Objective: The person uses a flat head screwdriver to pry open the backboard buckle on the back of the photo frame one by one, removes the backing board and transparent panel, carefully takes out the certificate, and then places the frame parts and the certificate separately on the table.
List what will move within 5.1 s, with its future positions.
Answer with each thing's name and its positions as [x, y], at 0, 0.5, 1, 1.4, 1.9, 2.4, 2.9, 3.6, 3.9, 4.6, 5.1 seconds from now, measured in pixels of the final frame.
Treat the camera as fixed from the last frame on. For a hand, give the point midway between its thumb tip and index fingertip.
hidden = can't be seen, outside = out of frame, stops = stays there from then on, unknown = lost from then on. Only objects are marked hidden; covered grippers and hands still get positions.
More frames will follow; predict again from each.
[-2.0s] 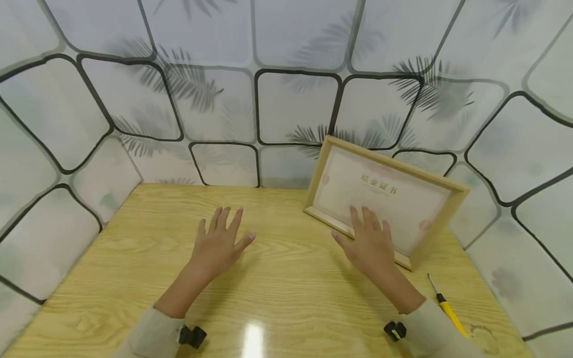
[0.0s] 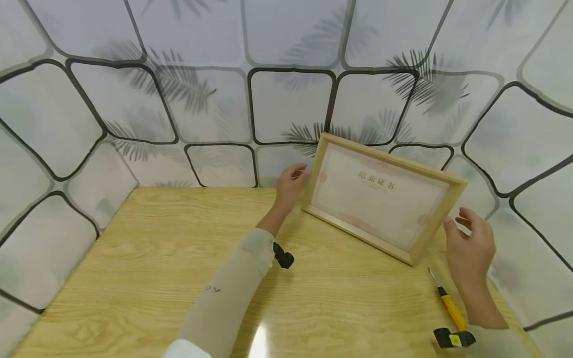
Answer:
wooden photo frame with certificate: [381, 197] [380, 197] [380, 198] [376, 198] [363, 199] [344, 201] [326, 202] [303, 203] [297, 203] stops
left hand: [307, 169] [312, 165] [314, 165] [309, 167] [295, 172] [276, 182] [256, 190] [232, 197] [227, 197] [221, 173] [222, 158]
right hand: [452, 211] [445, 213] [444, 211] [440, 210] [428, 208] [411, 206] [391, 200] [368, 195] [363, 194] [367, 175] [366, 164]

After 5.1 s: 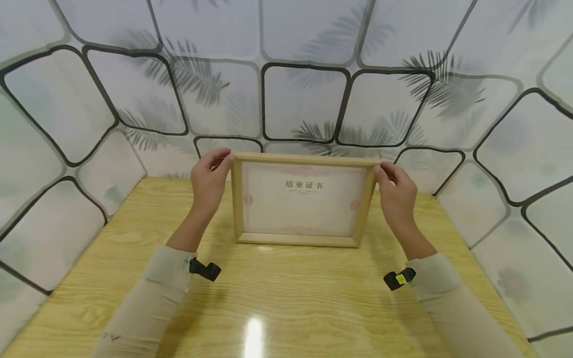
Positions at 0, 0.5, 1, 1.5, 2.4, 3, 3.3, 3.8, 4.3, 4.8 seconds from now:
wooden photo frame with certificate: [304, 200] [303, 199] [303, 190] [303, 192] [307, 216] [303, 227] [301, 230] [298, 235] stops
left hand: [232, 153] [233, 152] [234, 150] [230, 159] [224, 212] [228, 246] [228, 254] [229, 262] stops
right hand: [377, 165] [377, 161] [379, 160] [382, 168] [392, 215] [386, 242] [381, 252] [373, 263] [367, 270] [367, 270]

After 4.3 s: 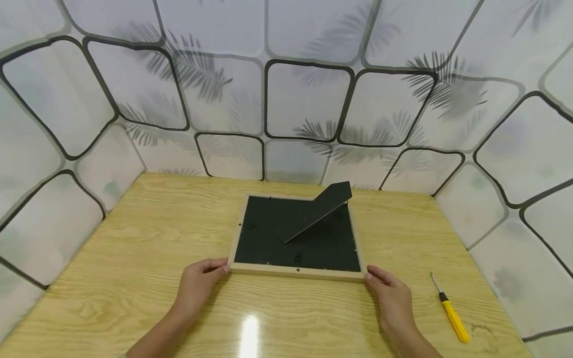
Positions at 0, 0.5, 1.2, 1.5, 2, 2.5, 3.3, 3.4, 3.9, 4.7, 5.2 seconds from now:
left hand: [230, 263] [230, 263] [229, 264] [230, 259] [227, 239] [228, 235] [239, 248] [240, 248] [246, 243] [247, 234] [249, 226]
right hand: [367, 269] [366, 269] [362, 239] [358, 244] [358, 264] [364, 262] [369, 223] [368, 224] [367, 235] [359, 259] [352, 279]

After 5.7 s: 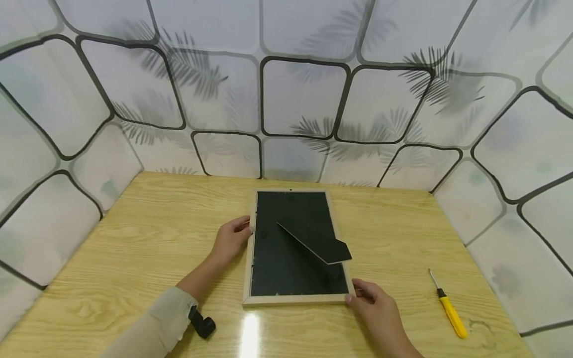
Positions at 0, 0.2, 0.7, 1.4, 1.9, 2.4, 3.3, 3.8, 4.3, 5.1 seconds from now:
yellow-handled screwdriver: [446, 303] [446, 303] [446, 303] [446, 303] [446, 303] [446, 303] [446, 303] [446, 303] [432, 301] [431, 301]
right hand: [348, 287] [349, 284] [353, 234] [331, 258] [326, 272] [327, 270] [420, 264] [448, 290] [447, 306] [444, 311]

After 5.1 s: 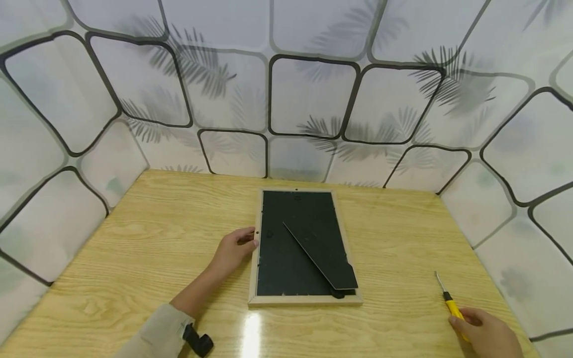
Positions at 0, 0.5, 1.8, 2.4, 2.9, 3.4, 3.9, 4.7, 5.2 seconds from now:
yellow-handled screwdriver: [451, 304] hidden [394, 265] [361, 251] [343, 246] [332, 251] [332, 253] [312, 260] [300, 262]

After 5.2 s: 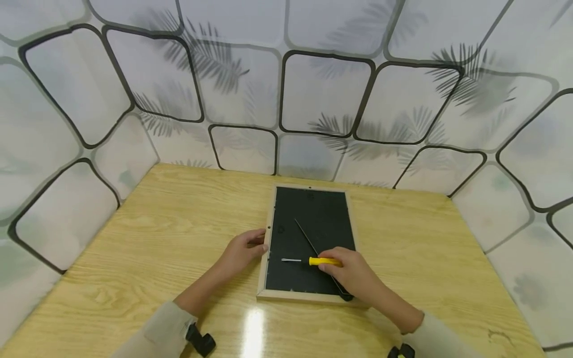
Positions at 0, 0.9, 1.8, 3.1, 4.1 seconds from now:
yellow-handled screwdriver: [313, 261] [302, 261] stops
right hand: [317, 263] [307, 263] stops

